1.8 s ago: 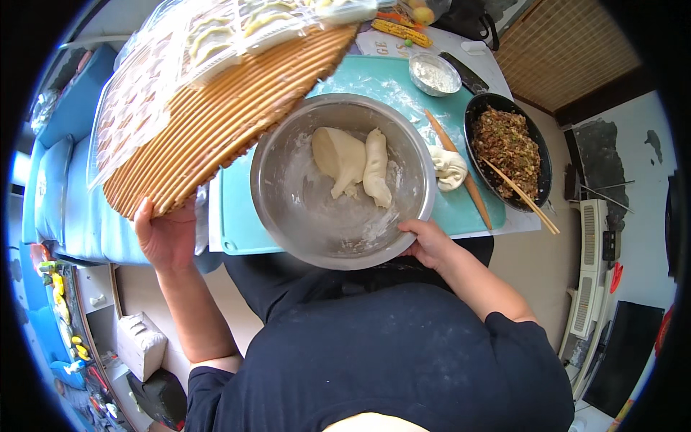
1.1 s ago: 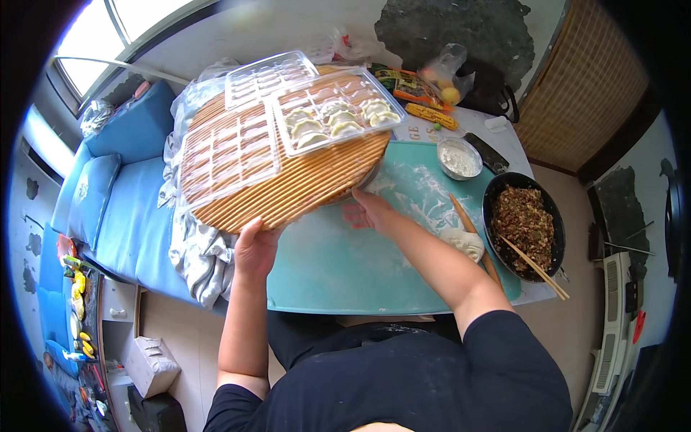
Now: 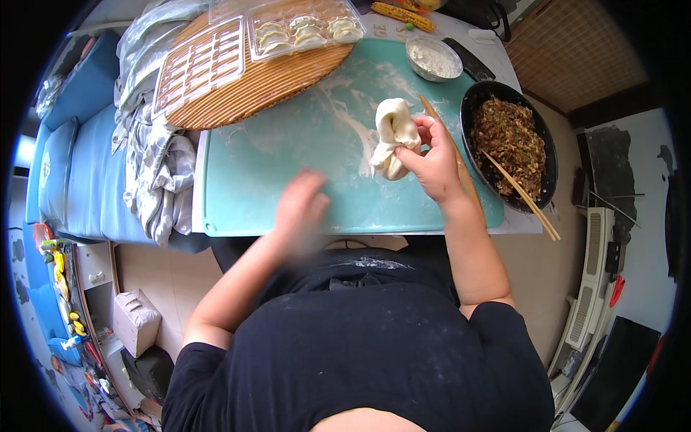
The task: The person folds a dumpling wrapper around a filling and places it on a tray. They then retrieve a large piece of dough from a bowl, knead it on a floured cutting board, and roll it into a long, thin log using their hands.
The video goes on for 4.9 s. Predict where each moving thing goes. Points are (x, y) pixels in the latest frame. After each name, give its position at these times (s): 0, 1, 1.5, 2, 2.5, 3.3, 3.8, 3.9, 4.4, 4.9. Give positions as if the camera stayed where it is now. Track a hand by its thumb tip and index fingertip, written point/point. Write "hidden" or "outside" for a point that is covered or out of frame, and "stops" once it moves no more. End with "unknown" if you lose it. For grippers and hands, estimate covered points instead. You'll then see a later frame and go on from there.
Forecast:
lump of white dough: (394, 137) (368, 174) (352, 167) (360, 179) (353, 166) (346, 159) (339, 170) (339, 177) (338, 164) (338, 179)
left hand: (320, 199)/(319, 178) (361, 183)/(362, 166) (359, 127)/(354, 127) (356, 165)/(357, 158) (335, 131)/(334, 137) (334, 122)/(332, 123) (338, 166)/(337, 160) (339, 149)/(337, 145) (324, 138)/(322, 139) (334, 146)/(332, 141)
right hand: (401, 151)/(410, 125) (365, 184)/(368, 163) (356, 123)/(359, 118) (358, 166)/(361, 155) (368, 147)/(374, 146) (352, 143)/(350, 136) (335, 173)/(336, 162) (338, 153)/(338, 144) (350, 138)/(350, 141) (334, 150)/(334, 143)

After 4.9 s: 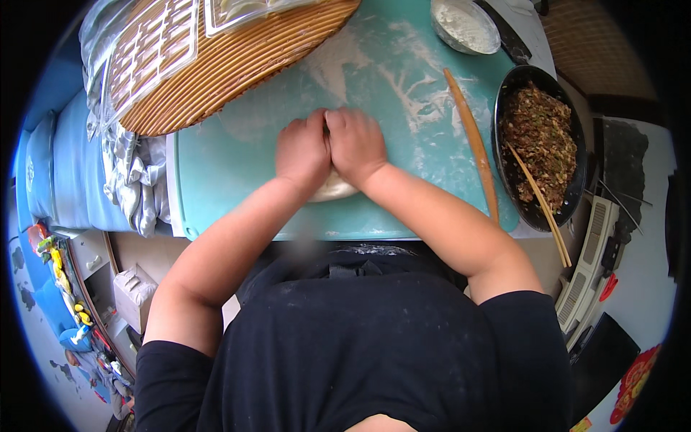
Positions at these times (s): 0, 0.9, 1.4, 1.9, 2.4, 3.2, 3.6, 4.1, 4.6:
lump of white dough: (333, 184) (330, 174) (321, 188) (321, 193) (328, 180) (325, 174) (332, 184) (320, 171) (311, 189)
left hand: (330, 126)/(327, 118) (334, 115)/(334, 110) (305, 124)/(310, 126) (324, 116)/(322, 115) (321, 145)/(323, 143) (315, 121)/(307, 105) (325, 147)/(325, 140) (303, 111)/(312, 107) (304, 125)/(304, 120)
right hand: (329, 131)/(329, 122) (335, 120)/(337, 111) (335, 154)/(348, 145) (332, 143)/(331, 132) (330, 152)/(328, 153) (344, 133)/(351, 135) (330, 153)/(334, 145) (331, 142)/(340, 137) (314, 155)/(315, 143)

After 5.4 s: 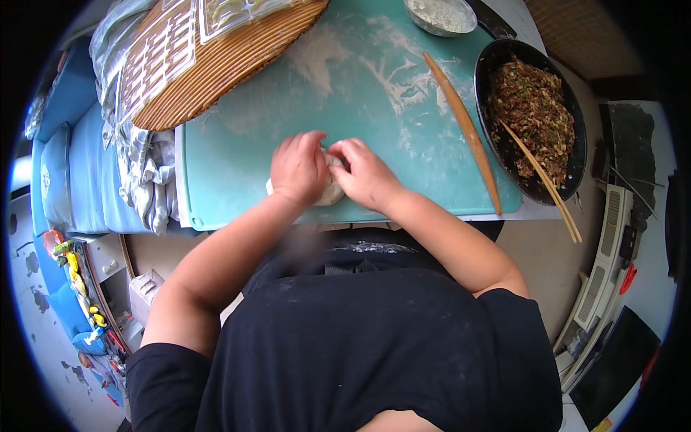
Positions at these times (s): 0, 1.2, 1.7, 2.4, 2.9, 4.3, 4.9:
lump of white dough: (326, 181) (325, 131) (321, 152) (310, 171) (312, 126) (325, 176) (313, 182)
left hand: (316, 147)/(320, 137) (314, 86)/(313, 97) (308, 117)/(310, 115) (293, 142)/(295, 139) (296, 75)/(304, 91) (316, 137)/(317, 136) (299, 157)/(301, 156)
right hand: (331, 169)/(333, 153) (326, 140)/(341, 124) (336, 166)/(342, 134) (321, 180)/(311, 154) (315, 134)/(325, 115) (339, 182)/(352, 151) (329, 185)/(318, 165)

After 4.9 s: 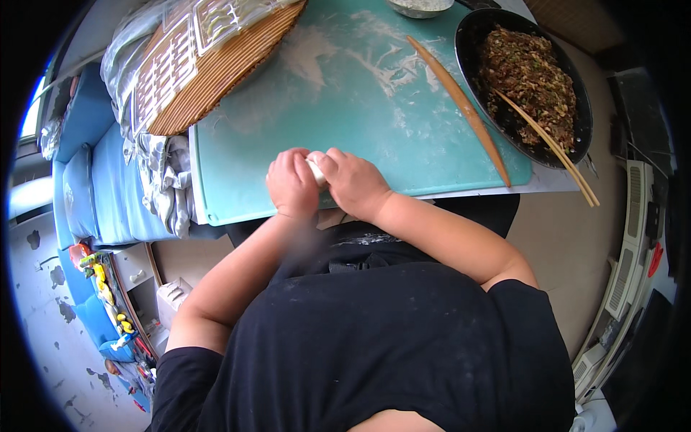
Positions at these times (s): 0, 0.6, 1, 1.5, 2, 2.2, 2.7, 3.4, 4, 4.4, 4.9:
lump of white dough: (315, 173) (331, 133) (324, 149) (313, 132) (321, 135) (321, 120) (322, 161) (315, 164) (311, 139) (322, 153) (311, 143)
left hand: (300, 151)/(303, 150) (313, 92)/(313, 101) (305, 118)/(307, 118) (305, 82)/(316, 95) (317, 90)/(315, 97) (314, 73)/(311, 84) (307, 131)/(308, 131) (297, 145)/(299, 144) (300, 88)/(299, 97) (306, 114)/(303, 109) (299, 94)/(309, 105)
right hand: (329, 174)/(317, 156) (331, 137)/(340, 118) (339, 155)/(339, 129) (319, 136)/(325, 113) (332, 153)/(346, 126) (316, 132)/(333, 122) (334, 164)/(337, 136) (324, 172)/(317, 149) (323, 139)/(326, 117) (337, 161)/(345, 129) (319, 152)/(323, 121)

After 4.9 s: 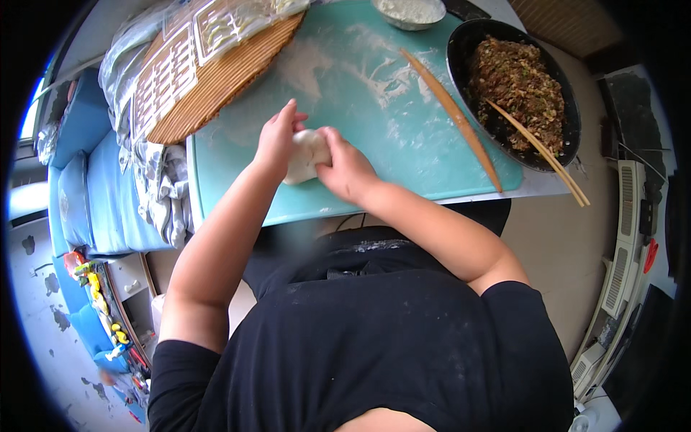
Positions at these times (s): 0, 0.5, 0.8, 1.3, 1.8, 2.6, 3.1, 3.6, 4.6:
lump of white dough: (307, 154) (311, 160) (308, 151) (304, 165) (293, 176) (301, 158) (308, 156) (298, 189) (306, 179)
left hand: (296, 107)/(305, 117) (301, 118)/(298, 125) (293, 106)/(300, 117) (290, 127)/(291, 128) (273, 130)/(285, 138) (286, 112)/(295, 121) (297, 108)/(295, 116) (285, 154)/(287, 157) (293, 156)/(293, 155)
right hand: (315, 164)/(319, 133) (327, 165)/(342, 143) (312, 158)/(317, 137) (322, 165)/(340, 142) (315, 171)/(304, 149) (311, 159)/(312, 135) (328, 161)/(337, 141) (303, 196)/(296, 170) (316, 187)/(315, 159)

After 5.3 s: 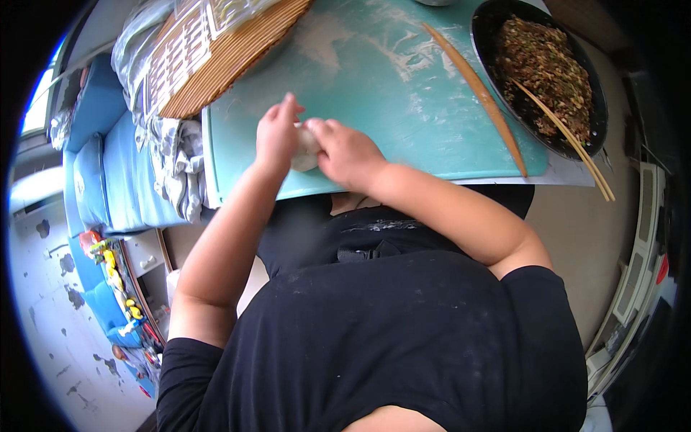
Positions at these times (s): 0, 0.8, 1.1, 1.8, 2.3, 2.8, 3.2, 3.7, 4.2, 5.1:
lump of white dough: (304, 148) (310, 146) (321, 148) (308, 162) (312, 130) (309, 157) (309, 133) (319, 145) (317, 134) (318, 148)
left hand: (290, 98)/(300, 109) (297, 92)/(307, 106) (311, 107)/(307, 109) (296, 126)/(298, 128) (308, 82)/(300, 87) (294, 128)/(294, 130) (301, 87)/(293, 93) (307, 111)/(303, 120) (327, 85)/(319, 90) (300, 147)/(296, 132)
right hand: (320, 153)/(309, 124) (321, 147)/(318, 120) (341, 155)/(345, 127) (316, 169)/(313, 145) (310, 131)/(331, 131) (324, 165)/(323, 138) (310, 142)/(333, 131) (325, 152)/(321, 129) (364, 133)/(366, 127) (323, 145)/(336, 125)

